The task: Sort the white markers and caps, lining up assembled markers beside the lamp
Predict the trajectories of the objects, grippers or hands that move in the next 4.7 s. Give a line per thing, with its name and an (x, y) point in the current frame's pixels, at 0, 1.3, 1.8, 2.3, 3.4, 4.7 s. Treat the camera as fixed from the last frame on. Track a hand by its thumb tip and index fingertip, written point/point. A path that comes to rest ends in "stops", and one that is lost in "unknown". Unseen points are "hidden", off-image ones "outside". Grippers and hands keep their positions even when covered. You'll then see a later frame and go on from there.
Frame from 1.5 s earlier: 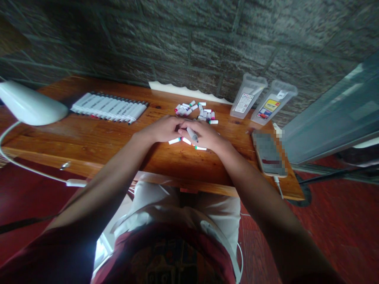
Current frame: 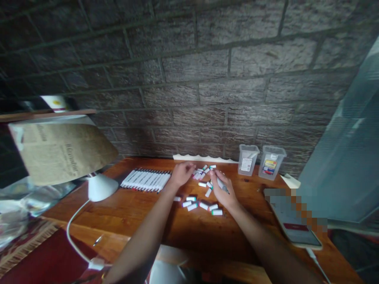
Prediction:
white marker with gray tip: (221, 185) (217, 182) (216, 185) (213, 188) (211, 192) (211, 192)
left hand: (195, 165)/(195, 168) (202, 179)/(201, 172) (189, 172)/(186, 168) (192, 176)/(189, 171) stops
right hand: (212, 172)/(208, 175) (206, 178)/(204, 181) (205, 181)/(204, 184) (204, 184)/(202, 188) (202, 189)/(200, 192) (202, 192)/(201, 193)

